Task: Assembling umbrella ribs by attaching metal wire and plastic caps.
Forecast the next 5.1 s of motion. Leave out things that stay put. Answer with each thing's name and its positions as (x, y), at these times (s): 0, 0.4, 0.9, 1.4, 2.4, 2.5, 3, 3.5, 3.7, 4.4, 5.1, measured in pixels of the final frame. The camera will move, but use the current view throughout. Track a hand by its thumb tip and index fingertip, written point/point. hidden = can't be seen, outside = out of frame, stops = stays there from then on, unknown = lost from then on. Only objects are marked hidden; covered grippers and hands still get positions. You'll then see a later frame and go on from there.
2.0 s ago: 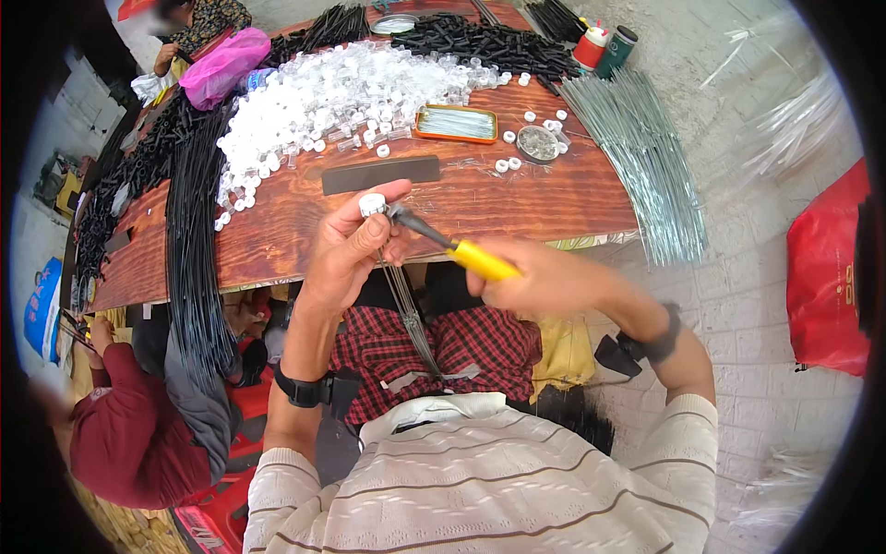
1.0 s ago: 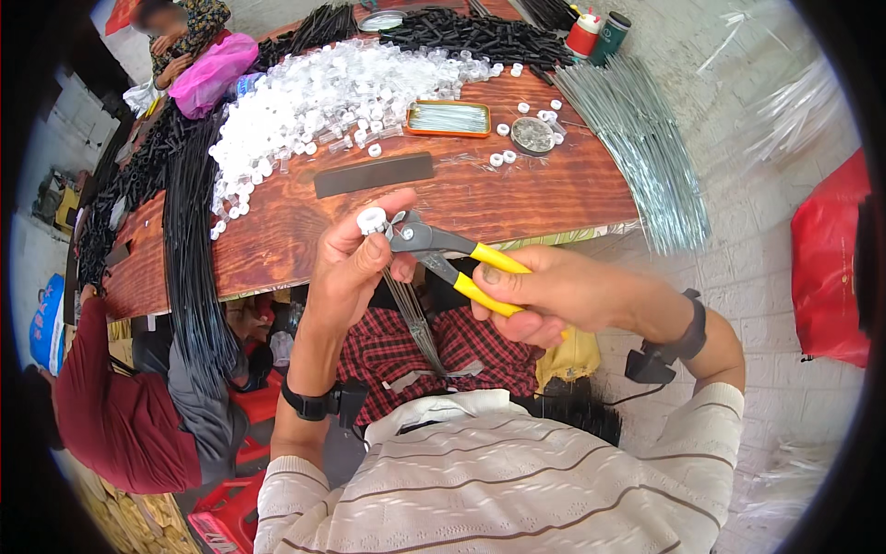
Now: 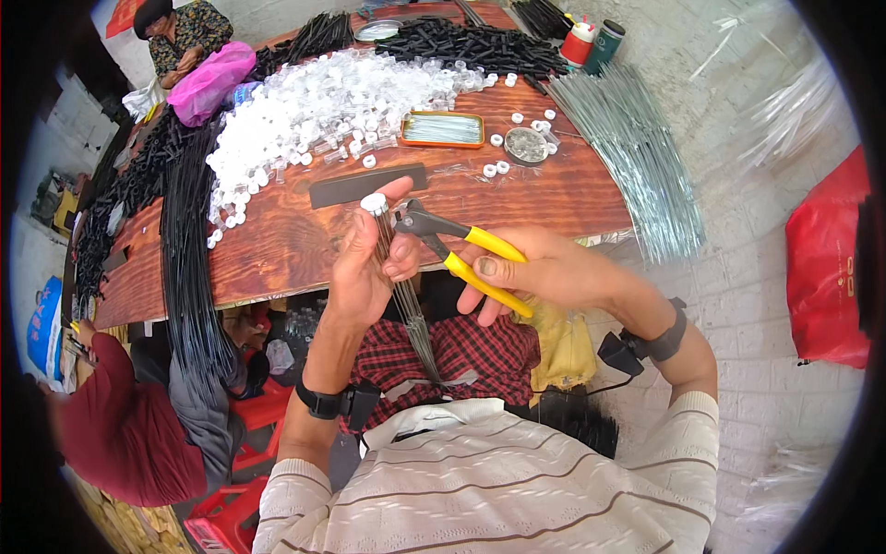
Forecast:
yellow-handled end-cutting pliers: (461, 247) (455, 248) (451, 250) (500, 180) (518, 150) (526, 154) (522, 140) (507, 148) (453, 232) (465, 265) (466, 185)
bundle of metal umbrella ribs with white cap: (403, 288) (403, 289) (397, 289) (389, 287) (406, 287) (411, 291) (405, 289) (409, 298) (418, 305) (402, 319) (389, 304)
left hand: (351, 208)/(405, 183) (357, 212)/(405, 186) (354, 217)/(400, 194) (336, 211)/(382, 189) (368, 207)/(405, 193) (386, 208)/(422, 195) (383, 200)/(421, 186) (424, 206)/(436, 196) (438, 206)/(448, 204) (424, 236)/(438, 238) (399, 228)/(412, 233)
right hand: (477, 262)/(457, 268) (476, 255)/(455, 276) (460, 257)/(454, 286) (491, 200)/(476, 216) (524, 151)/(515, 139) (532, 155)/(526, 145) (530, 146)/(534, 140) (507, 157)/(512, 152) (461, 208)/(461, 197) (452, 248)/(453, 231) (435, 228)/(434, 225)

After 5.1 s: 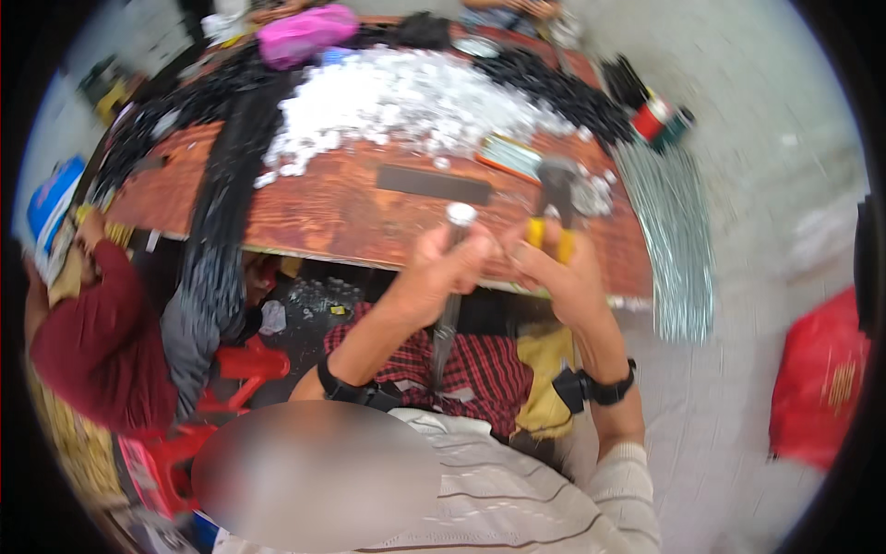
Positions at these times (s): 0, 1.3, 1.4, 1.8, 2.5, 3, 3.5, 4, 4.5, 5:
yellow-handled end-cutting pliers: (552, 222) (543, 210) (542, 208) (540, 209) (543, 210) (543, 210) (541, 211) (530, 211) (533, 274) (531, 256)
bundle of metal umbrella ribs with white cap: (448, 302) (471, 301) (469, 300) (470, 300) (472, 299) (473, 300) (471, 300) (471, 299) (461, 299) (460, 306)
left hand: (485, 237)/(489, 246) (478, 224)/(501, 211) (478, 223)/(501, 210) (477, 227)/(498, 213) (477, 229)/(498, 214) (480, 230)/(499, 214) (478, 229)/(498, 214) (476, 232)/(497, 214) (463, 226)/(485, 201) (477, 219)/(488, 204)
right hand: (516, 248)/(512, 246) (511, 224)/(494, 221) (510, 222)/(492, 220) (507, 222)/(492, 219) (509, 224)/(492, 219) (508, 226)/(493, 222) (507, 227)/(492, 222) (500, 223)/(493, 221) (529, 283)/(533, 305) (524, 269)/(537, 281)

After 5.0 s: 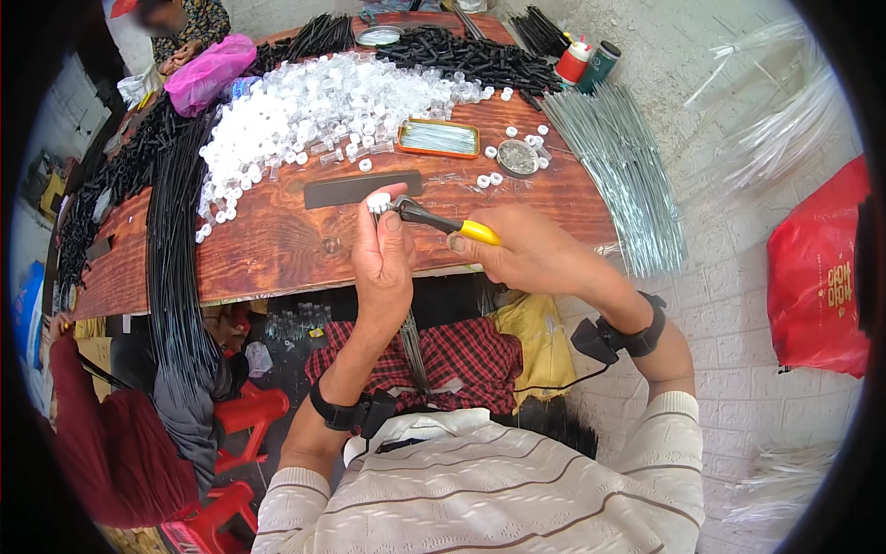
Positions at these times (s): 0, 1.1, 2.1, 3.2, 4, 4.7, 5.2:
yellow-handled end-cutting pliers: (462, 229) (454, 207) (435, 207) (465, 240) (470, 220) stops
bundle of metal umbrella ribs with white cap: (403, 302) (401, 300) (391, 293) (378, 290) (385, 307) (237, 275) (416, 310)
left hand: (391, 210)/(403, 189) (388, 203)/(393, 180) (362, 200)/(385, 182) (324, 207)/(369, 181) (334, 210)/(382, 201) (145, 246)/(159, 234) (285, 258)/(301, 249)
right hand: (457, 245)/(477, 252) (461, 228)/(472, 228) (448, 224)/(453, 210) (465, 252)/(474, 258) (479, 236)/(475, 207) (461, 348)/(451, 330) (454, 341)/(450, 297)

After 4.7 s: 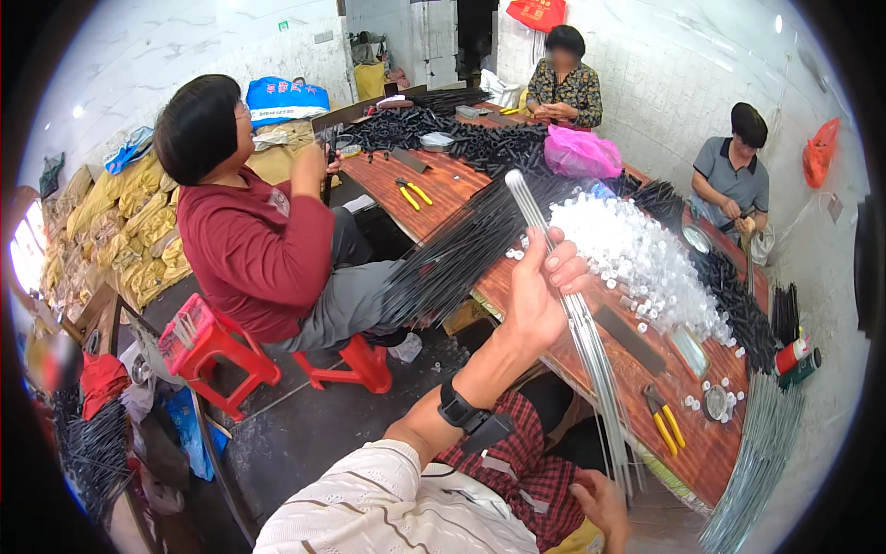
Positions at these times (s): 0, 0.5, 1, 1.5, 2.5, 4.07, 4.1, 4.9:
bundle of metal umbrella ribs with white cap: (577, 316) (614, 434) (628, 451) (628, 440) (612, 446) (605, 443) (607, 445) (613, 453)
left hand: (540, 232)/(566, 244) (583, 335)/(595, 340) (560, 342)/(577, 349) (560, 457)/(556, 479) (610, 434)/(619, 414) (611, 438)/(637, 402) (612, 434)/(637, 399) (610, 437)/(632, 404)
right hand: (575, 489)/(581, 474) (614, 469)/(634, 445) (633, 448)/(631, 432) (624, 452)/(631, 461) (606, 458)/(619, 443) (627, 433)/(618, 438) (627, 434)/(619, 439) (626, 453)/(619, 453)

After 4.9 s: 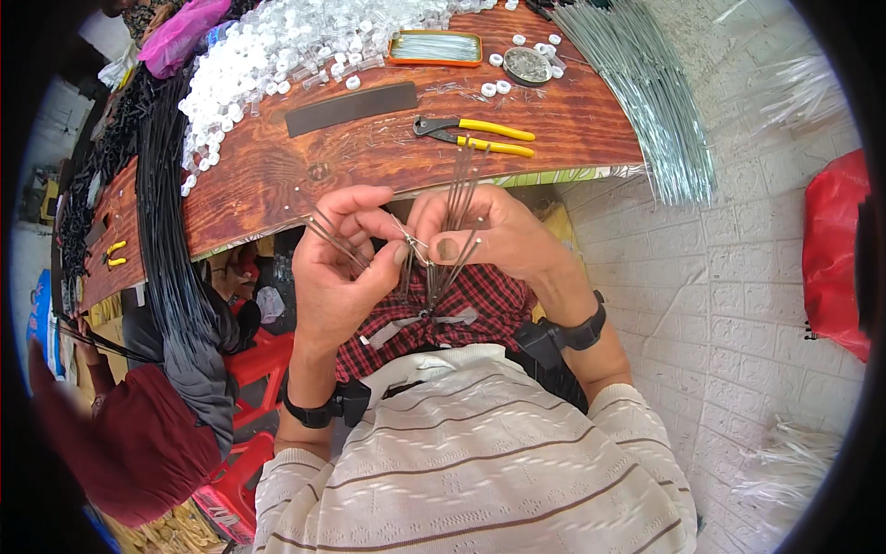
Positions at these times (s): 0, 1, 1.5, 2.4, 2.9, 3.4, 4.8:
bundle of metal umbrella ribs with white cap: (422, 263) (402, 247) (408, 256) (411, 263) (412, 257) (413, 258) (401, 264)
left hand: (400, 246)/(380, 188) (385, 229)/(342, 165) (366, 246)/(366, 217) (364, 262)/(372, 212) (367, 252)/(367, 185) (367, 250)/(365, 189) (388, 256)/(367, 208)
right hand: (432, 254)/(431, 252) (405, 199)/(394, 211) (408, 237)/(392, 224) (426, 213)/(410, 233) (412, 239)/(399, 237) (419, 230)/(398, 226) (408, 266)/(402, 237)

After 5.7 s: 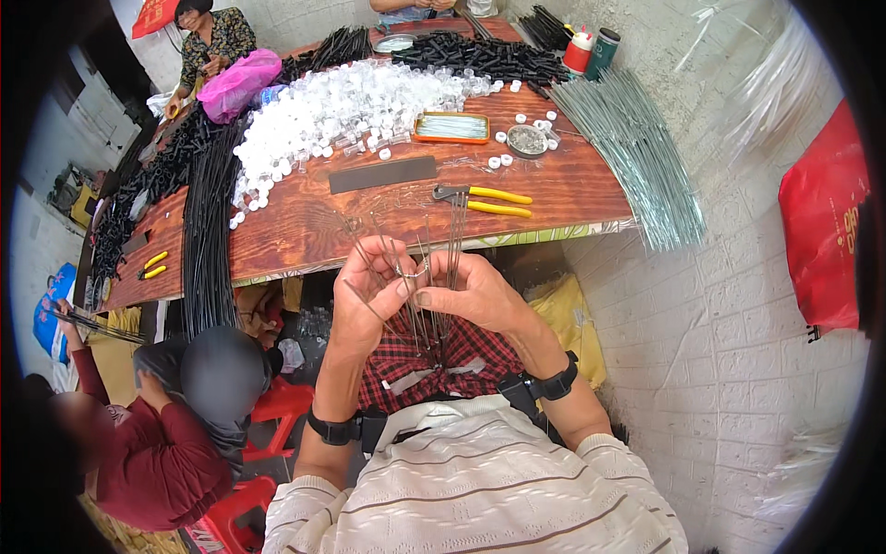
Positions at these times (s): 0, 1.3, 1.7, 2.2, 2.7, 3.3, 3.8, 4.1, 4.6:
bundle of metal umbrella ribs with white cap: (422, 298) (418, 258) (436, 274) (427, 276) (423, 289) (442, 264) (451, 254) (443, 256) (425, 265)
left hand: (409, 283)/(396, 247) (402, 244)/(391, 228) (435, 266)/(424, 252) (419, 264)/(421, 252) (419, 268)/(417, 259) (427, 255)/(424, 234) (447, 241)/(433, 202) (415, 240)/(358, 147) (419, 327)/(429, 312)
right hand: (420, 298)/(419, 287) (410, 266)/(413, 258) (437, 286)/(434, 268) (425, 289)/(425, 273) (424, 291)/(417, 275) (438, 274)/(429, 265) (452, 264)/(445, 258) (447, 259)/(446, 256) (426, 271)/(428, 268)

